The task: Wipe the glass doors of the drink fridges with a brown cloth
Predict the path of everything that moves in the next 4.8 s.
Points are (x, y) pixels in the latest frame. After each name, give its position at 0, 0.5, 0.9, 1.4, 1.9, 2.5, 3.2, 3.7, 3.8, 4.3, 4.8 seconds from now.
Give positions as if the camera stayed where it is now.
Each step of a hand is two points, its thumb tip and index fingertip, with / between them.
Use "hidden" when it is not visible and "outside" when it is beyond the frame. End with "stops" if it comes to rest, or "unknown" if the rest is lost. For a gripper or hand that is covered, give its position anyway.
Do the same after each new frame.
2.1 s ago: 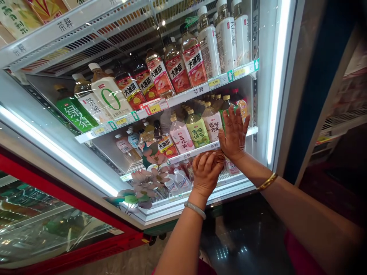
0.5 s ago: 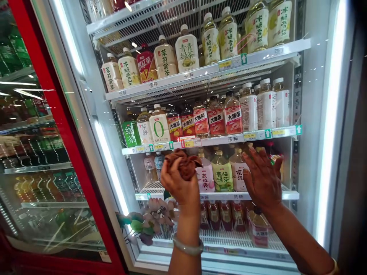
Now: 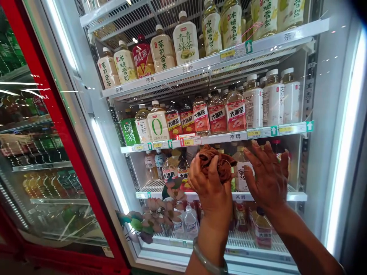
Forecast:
brown cloth: (216, 163) (227, 162) (215, 160) (224, 161) (229, 162) (227, 163) (242, 165) (253, 162) (252, 161) (276, 134) (285, 109)
left hand: (218, 170)/(213, 157) (222, 176)/(220, 153) (217, 175)/(217, 154) (226, 177)/(227, 154) (230, 176)/(236, 158) (229, 176)/(233, 159) (239, 180)/(245, 158) (251, 183)/(232, 152) (251, 178)/(235, 150) (227, 169)/(219, 147) (225, 169)/(218, 148)
right hand: (246, 166)/(247, 149) (248, 166)/(247, 149) (264, 160)/(264, 143) (264, 162)/(266, 145) (265, 162)/(266, 144) (266, 162)/(265, 145) (269, 174)/(272, 150) (249, 185)/(256, 169) (248, 180)/(247, 170) (267, 151)/(262, 137) (265, 129)/(260, 114)

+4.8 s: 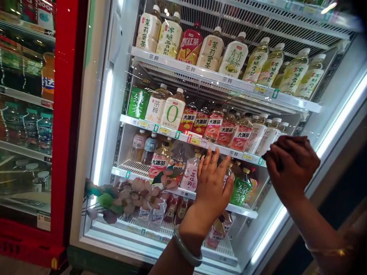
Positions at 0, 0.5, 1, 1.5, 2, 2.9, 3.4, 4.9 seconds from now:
brown cloth: (288, 150) (284, 145) (301, 126) (294, 124) (288, 131) (283, 116) (287, 119) (273, 124)
left hand: (230, 175)/(230, 157) (229, 165)/(231, 143) (237, 127)/(243, 105) (231, 129)/(239, 108) stops
right hand: (265, 157)/(271, 145) (263, 150)/(271, 143) (274, 131)/(282, 125) (267, 128)/(274, 121) (259, 135)/(268, 123) (253, 123)/(255, 111) (256, 125)/(260, 116) (247, 131)/(246, 120)

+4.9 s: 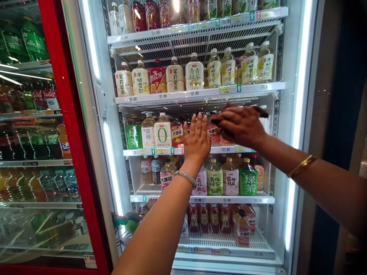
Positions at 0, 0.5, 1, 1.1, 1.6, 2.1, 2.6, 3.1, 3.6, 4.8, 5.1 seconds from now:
brown cloth: (238, 119) (230, 123) (206, 135) (200, 123) (198, 120) (201, 113) (199, 124) (200, 121) (197, 125) (202, 136) (215, 117)
left hand: (207, 133)/(206, 115) (207, 135)/(206, 117) (178, 134)/(176, 117) stops
right hand: (221, 131)/(216, 123) (213, 139)/(210, 129) (192, 150)/(188, 143) (187, 135)/(184, 129) (183, 135)/(181, 128) (185, 127)/(184, 119) (184, 140)/(183, 132) (187, 135)/(185, 127) (182, 142)/(180, 134) (187, 151)/(184, 144) (199, 132)/(195, 125)

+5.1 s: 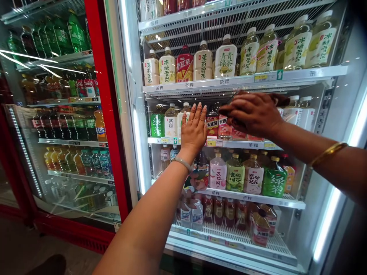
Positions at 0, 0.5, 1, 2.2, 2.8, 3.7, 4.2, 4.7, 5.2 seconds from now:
brown cloth: (251, 106) (230, 120) (246, 91) (236, 118) (249, 97) (272, 91) (315, 80) (305, 124) (283, 129)
left hand: (204, 124)/(205, 107) (204, 124)/(205, 107) (204, 124)/(206, 107) (204, 123)/(206, 107) (204, 124)/(206, 106) (241, 117)/(243, 94) (246, 125)/(248, 105) stops
right hand: (229, 123)/(225, 114) (211, 135)/(209, 126) (221, 104)/(221, 95) (216, 132)/(215, 123) (222, 109)/(224, 98) (245, 103)/(245, 92) (279, 84)/(288, 76) (279, 136)/(278, 127) (259, 140)/(255, 131)

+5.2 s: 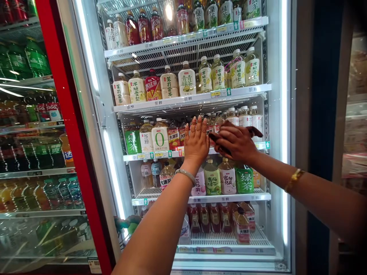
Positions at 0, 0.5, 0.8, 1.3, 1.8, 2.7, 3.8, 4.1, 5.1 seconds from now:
brown cloth: (233, 137) (243, 112) (259, 139) (246, 143) (254, 153) (233, 200) (230, 182) (215, 177) (200, 175)
left hand: (206, 136)/(205, 119) (206, 135)/(206, 119) (206, 136)/(205, 119) (207, 143)/(204, 127) (209, 175)/(207, 162) (209, 187)/(207, 175) (239, 214)/(230, 189) (227, 191)/(218, 174) (204, 181)/(202, 169)
right hand: (219, 148)/(214, 141) (223, 120)/(225, 113) (245, 151)/(240, 145) (229, 150)/(227, 142) (238, 157)/(237, 146) (220, 199)/(216, 195) (229, 190)/(225, 183) (230, 192)/(219, 180) (228, 182)/(226, 171)

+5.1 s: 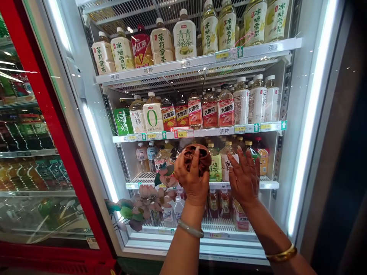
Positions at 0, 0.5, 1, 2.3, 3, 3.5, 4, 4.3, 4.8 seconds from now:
brown cloth: (197, 159) (196, 160) (209, 165) (210, 183) (200, 162) (198, 167) (210, 170) (206, 176) (199, 171)
left hand: (201, 166)/(199, 150) (198, 168)/(196, 151) (207, 172)/(212, 158) (224, 191)/(223, 179) (208, 164)/(200, 151) (203, 172)/(201, 160) (218, 178)/(219, 167) (212, 182)/(211, 171) (205, 175)/(200, 164)

